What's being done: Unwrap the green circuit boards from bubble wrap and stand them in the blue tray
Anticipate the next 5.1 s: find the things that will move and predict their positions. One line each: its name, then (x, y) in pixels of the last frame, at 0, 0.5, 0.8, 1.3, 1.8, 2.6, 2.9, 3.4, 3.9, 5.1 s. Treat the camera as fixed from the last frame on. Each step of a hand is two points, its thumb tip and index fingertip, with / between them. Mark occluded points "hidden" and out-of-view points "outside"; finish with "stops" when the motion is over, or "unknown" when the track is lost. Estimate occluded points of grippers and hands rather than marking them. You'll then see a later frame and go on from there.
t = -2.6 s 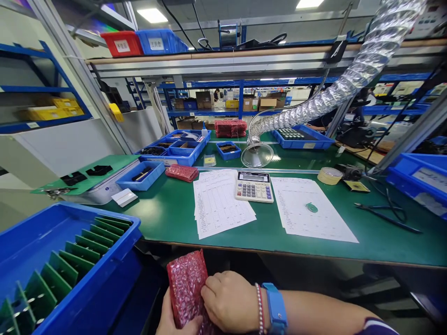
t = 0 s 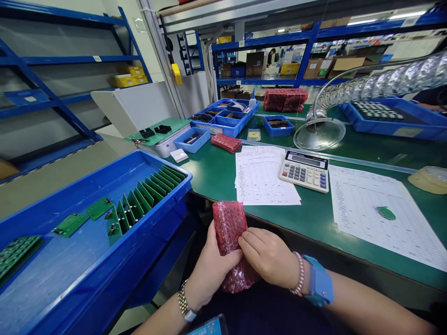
pink bubble wrap: (233, 245) (232, 244) (232, 244) (229, 242) (231, 242) (228, 239) (228, 241) (230, 242) (232, 243) (228, 229)
left hand: (242, 247)/(226, 215) (238, 250)/(222, 214) (238, 251)/(221, 214) (233, 248)/(218, 213) (236, 250)/(220, 212) (231, 245)/(214, 211) (233, 246)/(215, 211) (234, 246)/(217, 212) (232, 248)/(216, 213) (229, 236)/(213, 207)
right hand: (244, 251)/(238, 246) (245, 238)/(241, 243) (247, 236)/(242, 241) (243, 241)/(235, 236) (245, 233)/(243, 240) (239, 239)/(232, 232) (239, 244)/(232, 237) (241, 242)/(236, 240) (259, 211)/(257, 217) (244, 207)/(245, 216)

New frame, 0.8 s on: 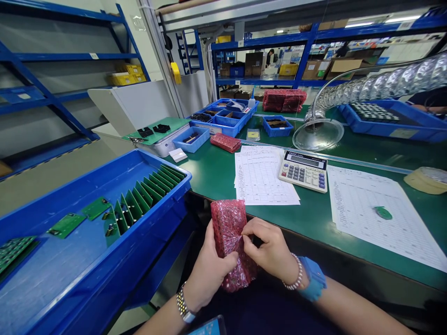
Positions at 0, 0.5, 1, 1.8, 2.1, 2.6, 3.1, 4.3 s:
pink bubble wrap: (233, 244) (230, 243) (231, 242) (228, 240) (228, 241) (230, 242) (232, 244) (228, 229)
left hand: (238, 251)/(221, 214) (234, 248)/(218, 213) (236, 250)/(220, 213) (232, 245)/(214, 211) (233, 246)/(215, 212) (235, 246)/(217, 212) (232, 248)/(215, 213) (230, 236)/(213, 207)
right hand: (247, 236)/(242, 241) (243, 241)/(235, 236) (245, 233)/(243, 240) (239, 239)/(232, 232) (239, 244)/(232, 237) (242, 242)/(236, 240) (259, 211)/(257, 217) (245, 207)/(245, 216)

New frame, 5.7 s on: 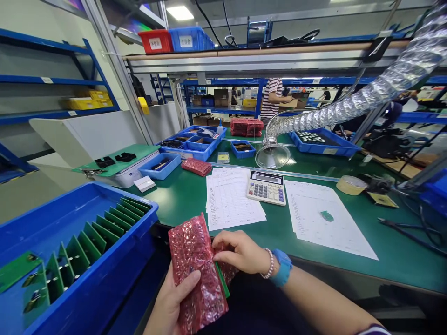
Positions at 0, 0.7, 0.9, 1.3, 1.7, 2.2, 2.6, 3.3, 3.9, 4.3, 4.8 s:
pink bubble wrap: (196, 273) (201, 260) (199, 256) (196, 261) (196, 277) (188, 271) (207, 268) (227, 245) (224, 250) (220, 255) (214, 265)
green circuit board: hidden hidden hidden hidden hidden hidden hidden (182, 284) (199, 263) (192, 275) (183, 282)
green circuit board: (222, 280) (231, 270) (229, 271) (222, 272) (211, 271) (198, 269) (211, 267) (208, 265) (220, 282) (222, 283) (218, 304)
left hand: (202, 267)/(189, 245) (212, 258)/(194, 240) (207, 253)/(192, 237) (201, 262)/(188, 240) (200, 278)/(193, 247) (175, 275)/(176, 257) (192, 271)/(189, 245) (188, 280)/(192, 256) (201, 262)/(193, 239) (205, 275)/(199, 244) (200, 281)/(195, 245)
right hand: (213, 262)/(213, 252) (218, 231)/(213, 233) (214, 226)/(210, 229) (216, 240)/(205, 229) (207, 279)/(225, 272) (219, 240)/(218, 242) (215, 239)/(221, 253) (248, 219)/(251, 218) (215, 264)/(209, 248) (217, 260)/(213, 239) (213, 277)/(212, 242)

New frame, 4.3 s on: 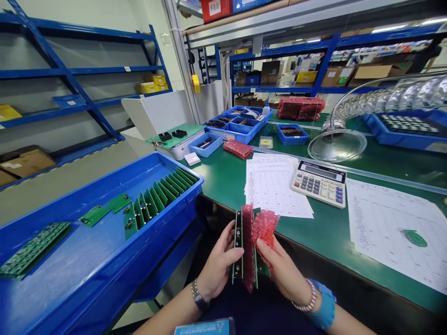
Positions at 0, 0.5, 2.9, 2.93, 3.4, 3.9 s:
pink bubble wrap: (260, 237) (254, 244) (256, 244) (256, 244) (250, 247) hidden
green circuit board: (237, 246) (232, 248) (111, 238) (111, 238) (105, 238) (105, 238)
green circuit board: (260, 262) (256, 278) (273, 261) (273, 261) (267, 272) (218, 241)
left hand: (244, 249)/(238, 221) (240, 253)/(236, 221) (104, 230)/(106, 233) (104, 230)/(106, 233) (125, 228)/(124, 219) (233, 249)/(228, 219)
right hand: (257, 240)/(253, 220) (253, 254)/(252, 223) unknown

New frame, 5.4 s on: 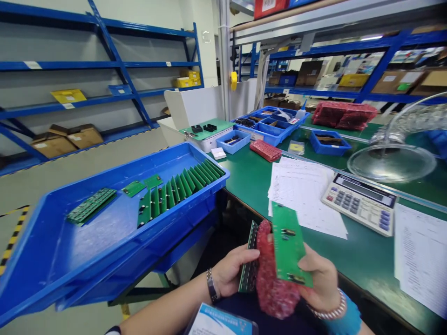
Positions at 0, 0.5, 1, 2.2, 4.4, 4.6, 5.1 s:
pink bubble wrap: (272, 279) (275, 271) (276, 264) (267, 253) (248, 230) (253, 211) (274, 248)
green circuit board: (249, 258) (115, 211) (134, 216) hidden hidden hidden (189, 210)
green circuit board: (289, 245) (297, 243) (303, 242) (130, 197) hidden hidden hidden
left hand: (261, 252)/(272, 249) (136, 196)/(130, 201) (152, 203)/(142, 220) (137, 198)/(150, 202) (239, 203)/(243, 198) (255, 202)/(255, 200) (274, 244)/(273, 252)

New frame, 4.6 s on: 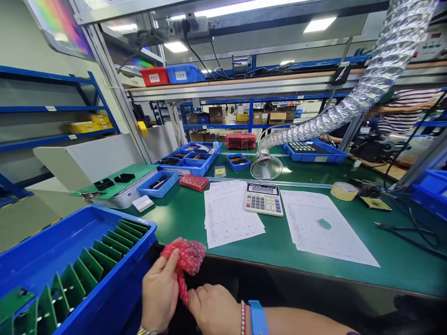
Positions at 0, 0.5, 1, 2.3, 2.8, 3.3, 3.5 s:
pink bubble wrap: (184, 261) (202, 294) (200, 274) (195, 317) (205, 304) (208, 289) (211, 285)
left hand: (178, 252)/(180, 248) (203, 289)/(207, 297) (195, 268)/(198, 276) (193, 324)/(202, 294) unknown
right hand: (191, 318)/(190, 302) (204, 276)/(208, 278) (206, 266)/(203, 265) (207, 311)/(212, 307) (220, 305)/(223, 306) (225, 310)/(230, 307) (226, 306)/(230, 305)

